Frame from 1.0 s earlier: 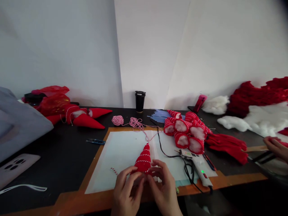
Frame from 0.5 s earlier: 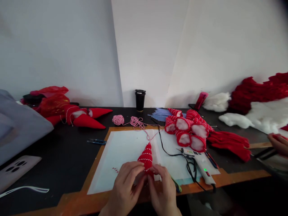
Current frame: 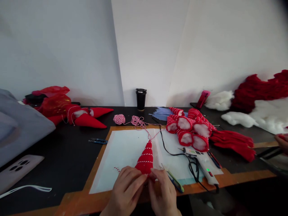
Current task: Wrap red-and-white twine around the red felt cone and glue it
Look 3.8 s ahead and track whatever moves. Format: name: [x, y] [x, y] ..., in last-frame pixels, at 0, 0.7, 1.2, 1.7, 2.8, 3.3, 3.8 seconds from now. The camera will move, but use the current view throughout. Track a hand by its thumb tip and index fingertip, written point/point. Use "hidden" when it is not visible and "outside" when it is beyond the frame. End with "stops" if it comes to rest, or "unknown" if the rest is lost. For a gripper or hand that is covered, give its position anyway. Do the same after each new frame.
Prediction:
red felt cone wrapped in striped twine: [146, 160] [145, 161] [147, 164] [148, 166] [146, 168] [147, 170] [152, 171]
left hand: [140, 180]/[148, 178] [140, 179]/[146, 178] [140, 182]/[146, 177] [131, 181]/[137, 181] [127, 210]/[130, 179] outside/[134, 183] [122, 180]/[125, 170]
right hand: [153, 180]/[151, 172] [152, 183]/[151, 173] [157, 180]/[158, 167] [162, 179]/[164, 165] unknown

